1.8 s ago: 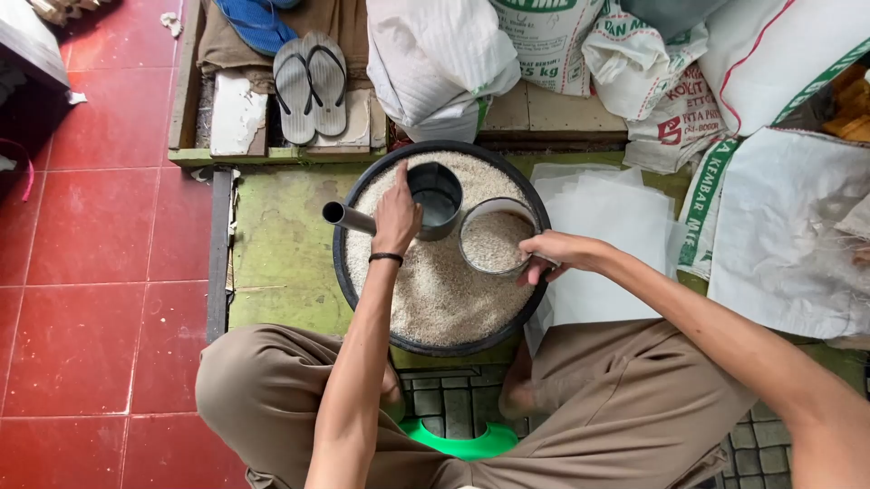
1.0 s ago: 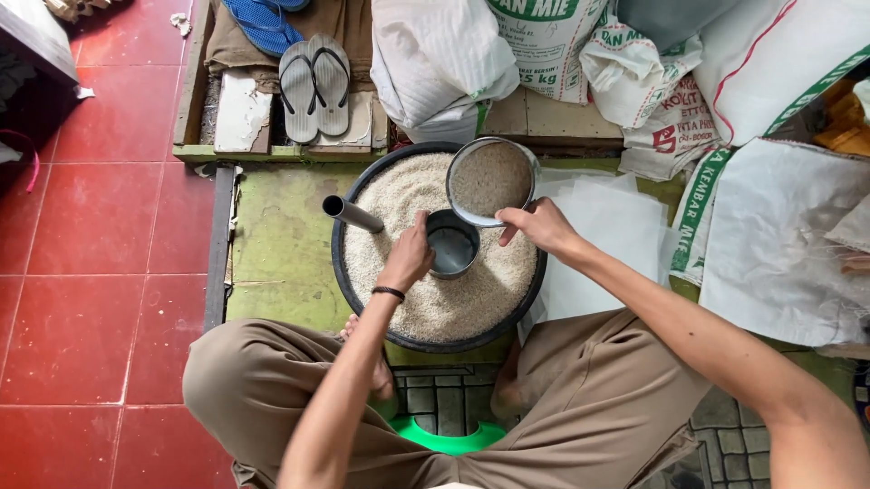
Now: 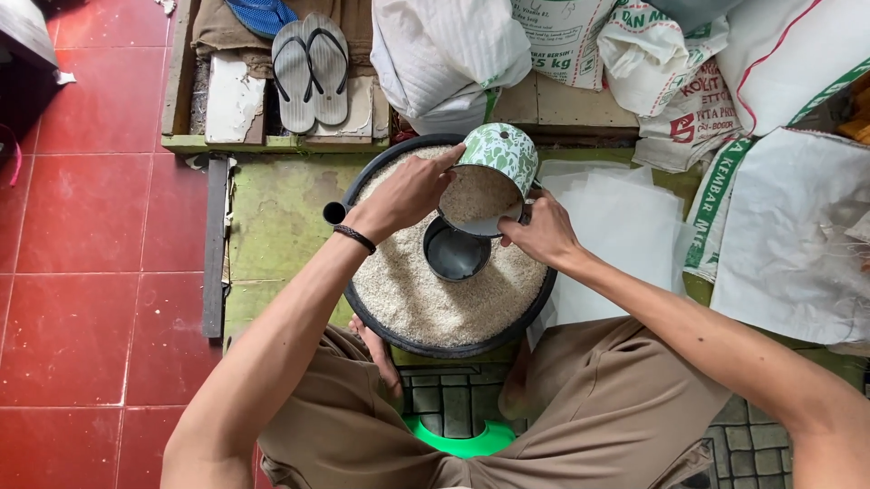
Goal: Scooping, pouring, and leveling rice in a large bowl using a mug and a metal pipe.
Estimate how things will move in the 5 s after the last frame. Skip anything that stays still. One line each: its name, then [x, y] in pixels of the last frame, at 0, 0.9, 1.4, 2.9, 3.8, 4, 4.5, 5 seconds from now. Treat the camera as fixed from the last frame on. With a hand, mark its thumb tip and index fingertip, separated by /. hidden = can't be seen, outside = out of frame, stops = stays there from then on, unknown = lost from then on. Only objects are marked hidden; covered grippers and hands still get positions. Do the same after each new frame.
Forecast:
left hand: [446, 178]/[462, 148] [448, 193]/[458, 152] [442, 204]/[427, 212] [432, 216]/[409, 225] [436, 217]/[408, 224] [435, 218]/[407, 227] [433, 215]/[405, 227] [427, 221]/[398, 233]
right hand: [503, 225]/[505, 242] [516, 221]/[529, 217] [516, 223]/[531, 222] [515, 227]/[530, 237] [515, 223]/[531, 232] stops

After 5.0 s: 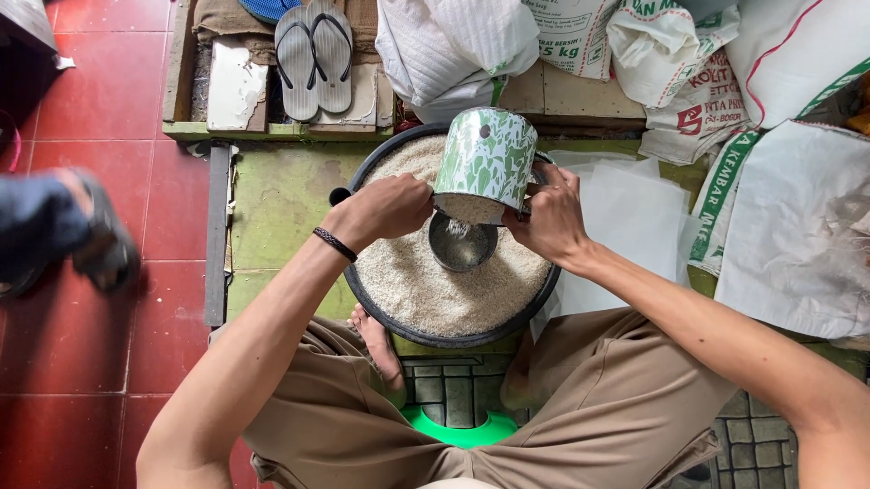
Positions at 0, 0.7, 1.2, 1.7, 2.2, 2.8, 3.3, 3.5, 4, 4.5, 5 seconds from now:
green and white marbled enamel mug: [484, 164] [483, 160] [483, 156] [487, 154] [492, 153] [496, 156] stops
left hand: [433, 211]/[405, 223] [431, 204]/[401, 215] [432, 203]/[402, 212] [436, 197]/[407, 206] [441, 197]/[411, 208] [444, 204]/[417, 213] stops
right hand: [516, 215]/[532, 221] [515, 210]/[532, 218] [513, 209]/[531, 213] [517, 207]/[533, 208] [522, 207]/[538, 208] [527, 211]/[543, 213] [529, 215]/[546, 214] stops

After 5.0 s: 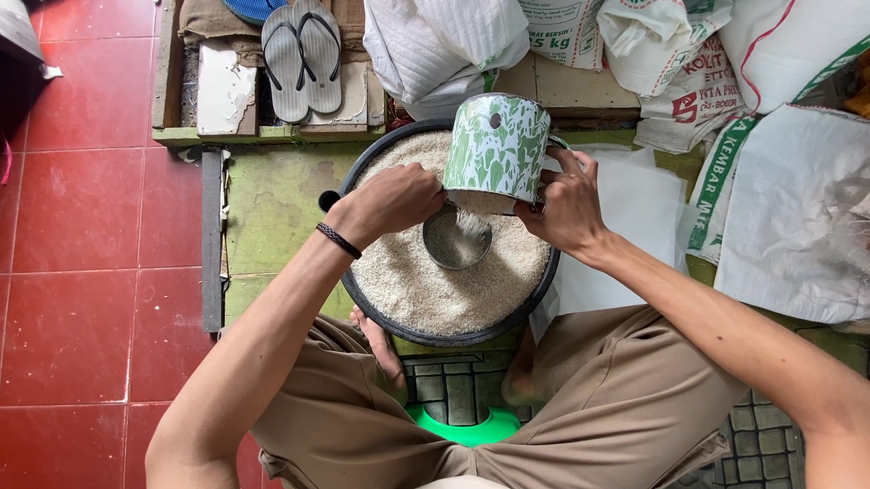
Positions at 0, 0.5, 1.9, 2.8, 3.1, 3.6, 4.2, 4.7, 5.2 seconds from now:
green and white marbled enamel mug: [496, 152] [495, 148] [484, 145] [473, 148] [473, 148] [469, 153] [463, 161] [469, 150] [473, 145]
left hand: [443, 204]/[416, 213] [441, 199]/[414, 210] [430, 196]/[402, 207] [408, 209]/[404, 211] [407, 215]/[403, 213] [401, 212]/[385, 207] [403, 214]/[386, 211] [393, 212]/[374, 211] [396, 218]/[377, 216]
right hand: [528, 208]/[546, 207] [526, 204]/[544, 204] [515, 200]/[531, 197] [508, 204]/[525, 200] [507, 205]/[523, 200] [503, 208]/[521, 205] [499, 214]/[516, 209] [502, 206]/[521, 203] [504, 202]/[524, 196]

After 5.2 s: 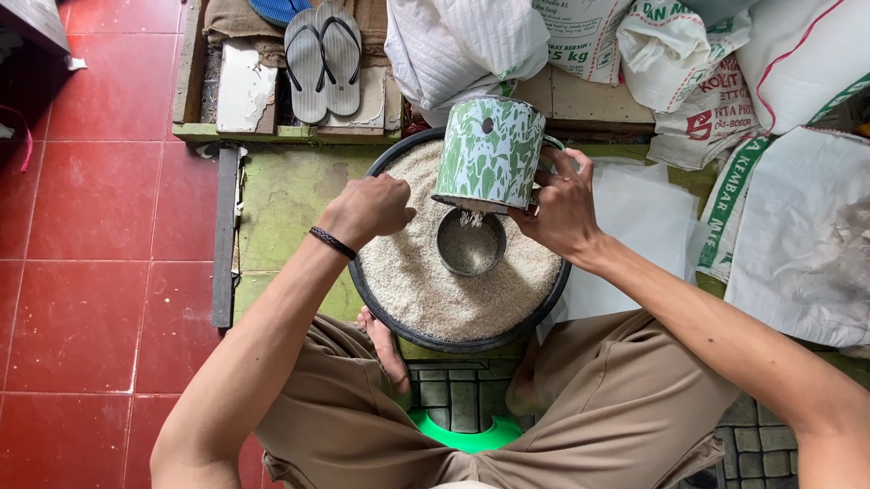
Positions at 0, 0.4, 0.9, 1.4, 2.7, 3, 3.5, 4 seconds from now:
green and white marbled enamel mug: [489, 153] [492, 154] [496, 152] [499, 150] [505, 155] [508, 162] [506, 173] [494, 180]
left hand: [409, 222]/[390, 220] [427, 226]/[406, 224] [413, 224]/[389, 223] [417, 223]/[396, 224] [425, 223]/[408, 220] [428, 225]/[412, 221] stops
right hand: [517, 211]/[537, 206] [519, 210]/[538, 206] [525, 208]/[544, 207] [526, 208]/[543, 205] [532, 214]/[553, 213] [534, 220]/[555, 216] [534, 227]/[549, 222] [530, 231]/[537, 224]

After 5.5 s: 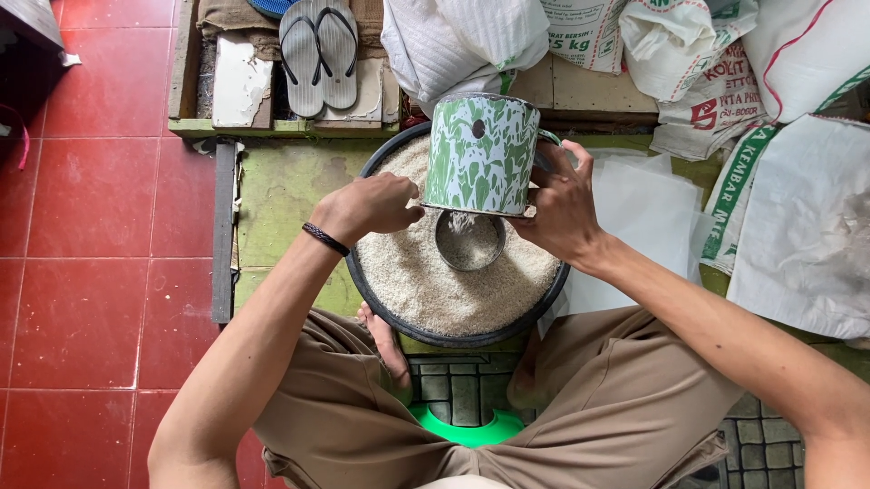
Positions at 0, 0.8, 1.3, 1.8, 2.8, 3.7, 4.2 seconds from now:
green and white marbled enamel mug: [480, 153] [486, 144] [494, 145] [499, 148] [489, 138] [479, 154] [472, 173]
round metal measuring cup: [469, 238] [469, 238] [469, 238] [470, 235] [454, 226] [455, 240] [453, 245]
left hand: [423, 218]/[410, 209] [421, 218]/[414, 208] [422, 219]/[413, 207] [448, 232]/[437, 227] [422, 216]/[422, 214] [420, 231]/[426, 234] [416, 225]/[412, 218]
right hand: [511, 209]/[526, 203] [517, 205]/[532, 193] [524, 204]/[540, 196] [523, 204]/[545, 199] [509, 194]/[531, 188] [504, 193]/[519, 194] [509, 210]/[514, 204]

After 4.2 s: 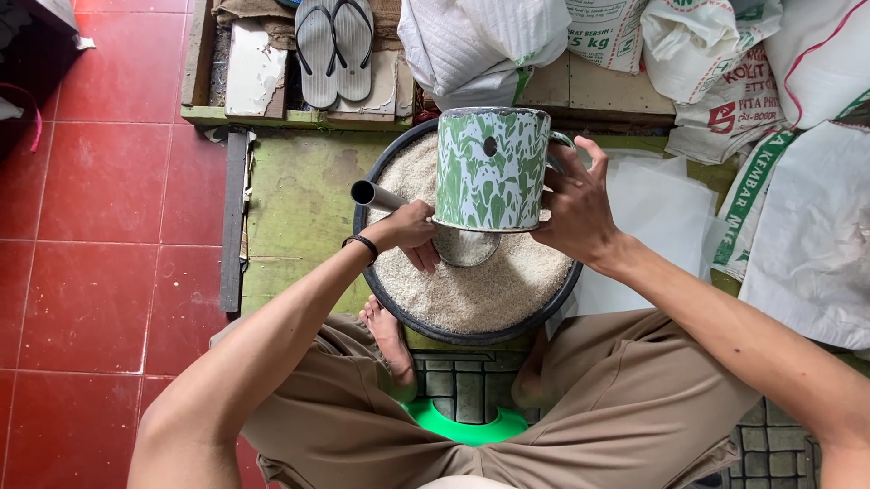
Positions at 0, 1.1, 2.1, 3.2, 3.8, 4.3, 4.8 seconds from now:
green and white marbled enamel mug: [491, 170] [481, 150] [477, 149] [483, 156] [541, 117] [533, 152] [531, 187]
left hand: [428, 221]/[424, 214] [437, 220]/[424, 212] [437, 228]/[430, 217] [437, 227]/[438, 220] [451, 322]/[442, 323] [479, 336]/[468, 334] [479, 336]/[472, 327]
right hand: [526, 208]/[533, 203] [508, 184]/[516, 185] [502, 185]/[514, 180] [502, 185]/[519, 174] [571, 179]/[581, 184] [581, 190]/[579, 188] [572, 221]/[578, 227]

